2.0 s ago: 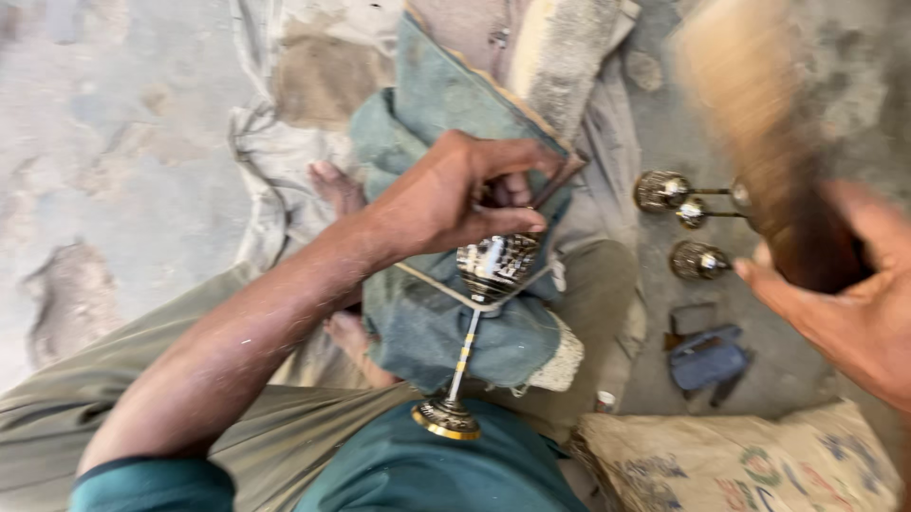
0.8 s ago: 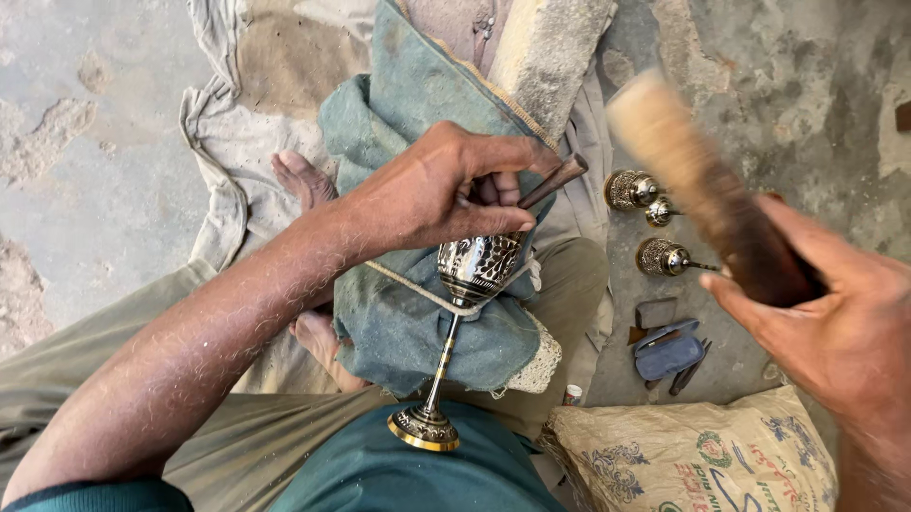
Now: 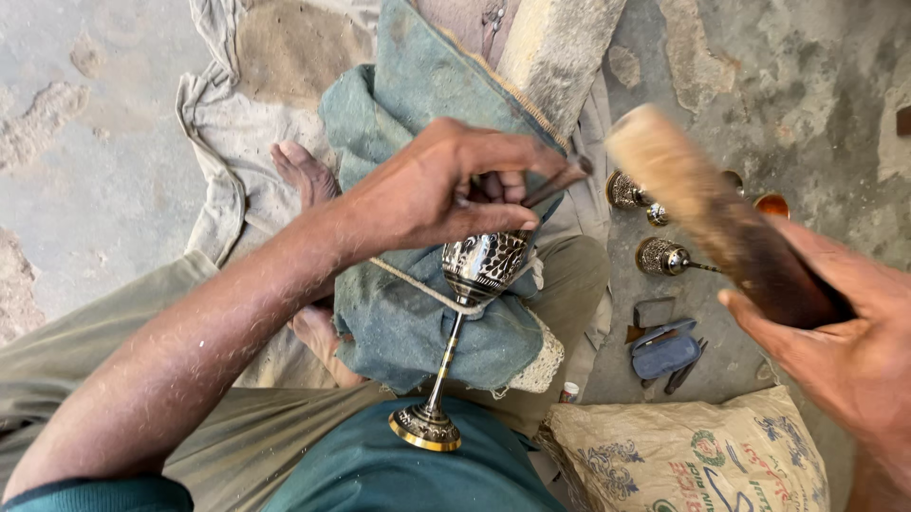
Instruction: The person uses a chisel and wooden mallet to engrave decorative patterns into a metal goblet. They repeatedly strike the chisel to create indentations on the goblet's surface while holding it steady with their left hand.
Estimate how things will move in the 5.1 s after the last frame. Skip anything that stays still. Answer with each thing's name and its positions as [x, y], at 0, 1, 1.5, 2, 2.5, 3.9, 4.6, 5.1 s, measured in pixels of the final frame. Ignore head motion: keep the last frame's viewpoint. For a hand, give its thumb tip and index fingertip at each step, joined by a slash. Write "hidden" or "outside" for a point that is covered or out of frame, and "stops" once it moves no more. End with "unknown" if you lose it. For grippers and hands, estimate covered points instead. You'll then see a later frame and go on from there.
wooden mallet stick: [729, 220] [832, 167] [608, 267] [537, 293] [566, 310] [707, 318] [690, 262] [776, 253]
metal chisel: [548, 188] [500, 162] hidden hidden hidden [582, 191] [572, 212] [564, 221]
engraved metal goblet: [471, 292] [469, 288] [478, 244] [478, 244] [478, 244] [491, 278] [483, 278] [479, 285]
left hand: [533, 224]/[568, 171] [505, 210]/[489, 166] [305, 197]/[299, 178] [347, 216]/[361, 227] [365, 230]/[374, 241] [565, 227]/[601, 169] [554, 235]/[601, 197] [543, 247]/[585, 206]
right hand: [743, 307]/[764, 247] [827, 87]/[827, 65] [601, 291]/[598, 259] [535, 273]/[525, 250] [549, 303]/[550, 283] [613, 372]/[643, 335] [682, 306]/[704, 272] [691, 311]/[707, 278]

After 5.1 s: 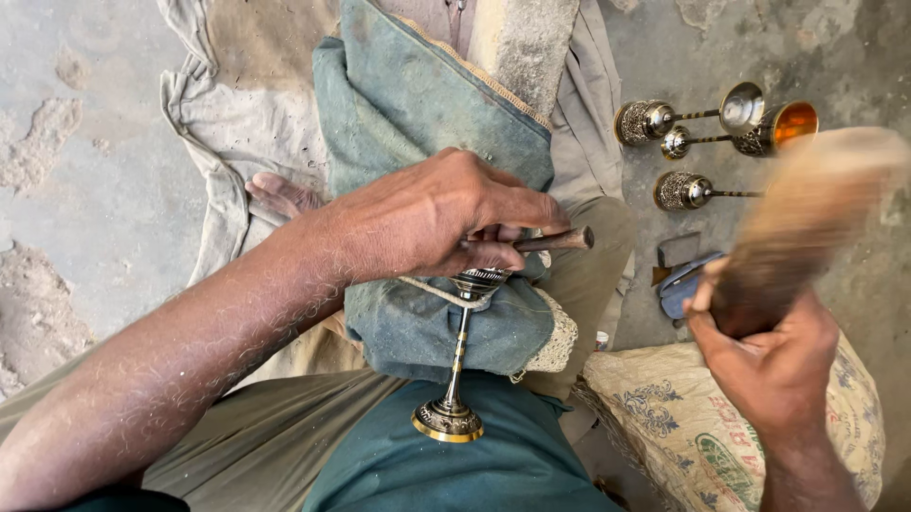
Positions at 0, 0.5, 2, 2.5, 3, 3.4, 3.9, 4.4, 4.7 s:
wooden mallet stick: [790, 239] [830, 247] [802, 196] [743, 201] [808, 148] [744, 159] [787, 136] [685, 211] [805, 140]
metal chisel: [544, 242] [543, 223] [526, 223] [525, 207] [529, 213] [518, 196] [518, 203] stops
left hand: [524, 271]/[566, 225] [527, 262]/[567, 201] [513, 260]/[557, 200] [514, 247]/[542, 183] [516, 248]/[526, 201] [511, 245]/[529, 181] [510, 242]/[534, 183] [512, 244]/[542, 181] [511, 241]/[542, 178]
right hand: [696, 303]/[712, 269] [717, 284]/[739, 246] [727, 281]/[747, 238] [732, 264]/[750, 227] [709, 258]/[723, 212] [720, 254]/[738, 204] [729, 250]/[744, 218] stops

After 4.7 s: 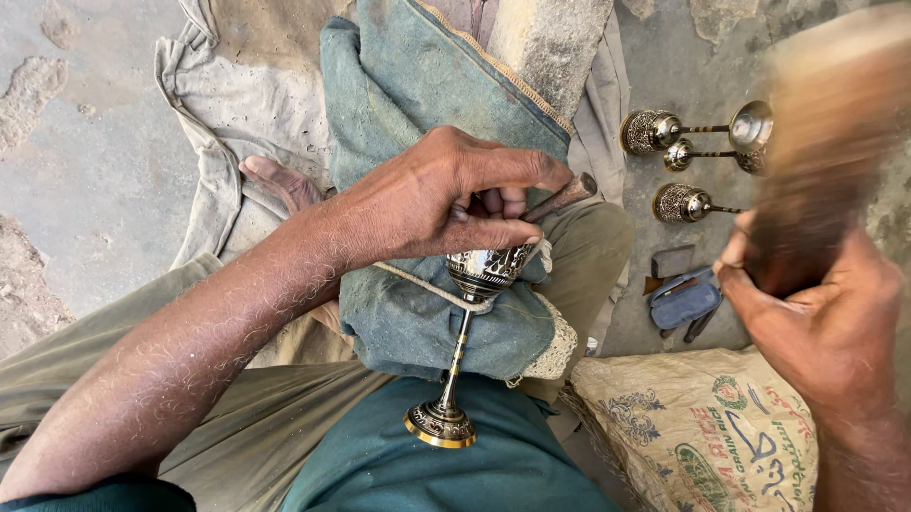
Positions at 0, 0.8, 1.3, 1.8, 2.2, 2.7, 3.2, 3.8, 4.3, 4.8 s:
wooden mallet stick: [823, 164] [838, 257] [736, 182] [779, 142] [774, 147] [792, 199] [763, 179] [777, 110] [786, 106] [815, 98]
metal chisel: [551, 203] [546, 199] [549, 186] [547, 190] [549, 190] [499, 160] [522, 175] stops
engraved metal goblet: [474, 294] [472, 294] [470, 289] [467, 290] [466, 290] [464, 292] [459, 293] stops
left hand: [535, 242]/[573, 181] [535, 239]/[553, 191] [530, 230]/[557, 160] [527, 233]/[555, 165] [527, 237]/[554, 172] [502, 202]/[513, 141] [513, 227]/[535, 148] [513, 230]/[518, 174] [512, 222]/[523, 161] [510, 221]/[532, 155]
right hand: [737, 266]/[751, 238] [745, 274]/[774, 242] [738, 275]/[755, 235] [737, 247]/[749, 215] [746, 255]/[753, 231] [705, 291]/[728, 249] [744, 274]/[761, 229] [752, 241]/[761, 197] [758, 222]/[791, 149] [768, 234]/[788, 181]

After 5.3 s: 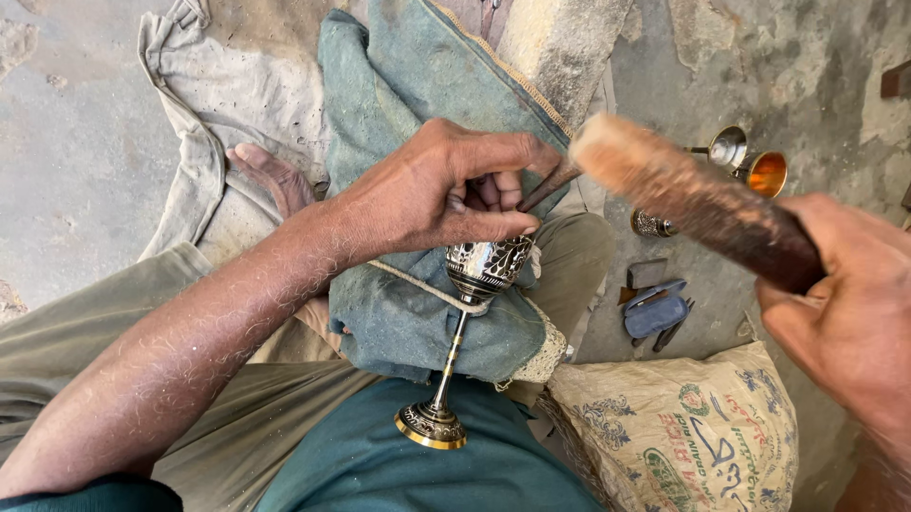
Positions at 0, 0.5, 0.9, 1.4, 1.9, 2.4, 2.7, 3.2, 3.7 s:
wooden mallet stick: [700, 203] [799, 137] [830, 157] [619, 287] [563, 294] [573, 309] [676, 304] [696, 311] [686, 299]
metal chisel: [545, 188] [540, 187] [538, 189] [473, 349] [522, 463] [472, 301] [549, 234] [595, 253] [597, 266]
engraved metal goblet: [471, 296] [466, 294] [464, 295] [500, 317] [503, 312] [523, 319] [518, 304] stops
left hand: [527, 231]/[559, 164] [524, 227]/[559, 162] [518, 229]/[548, 173] [490, 374]/[484, 361] [503, 461]/[526, 437] [495, 333]/[491, 312] [549, 270]/[569, 226] [574, 280]/[620, 237] [574, 285]/[629, 259]
right hand: [746, 254]/[762, 224] [735, 250]/[747, 216] [737, 235]/[755, 215] [587, 324]/[598, 295] [536, 328]/[546, 306] [544, 334]/[555, 314] [621, 350]/[643, 323] [614, 357]/[640, 338] [619, 340]/[635, 323]

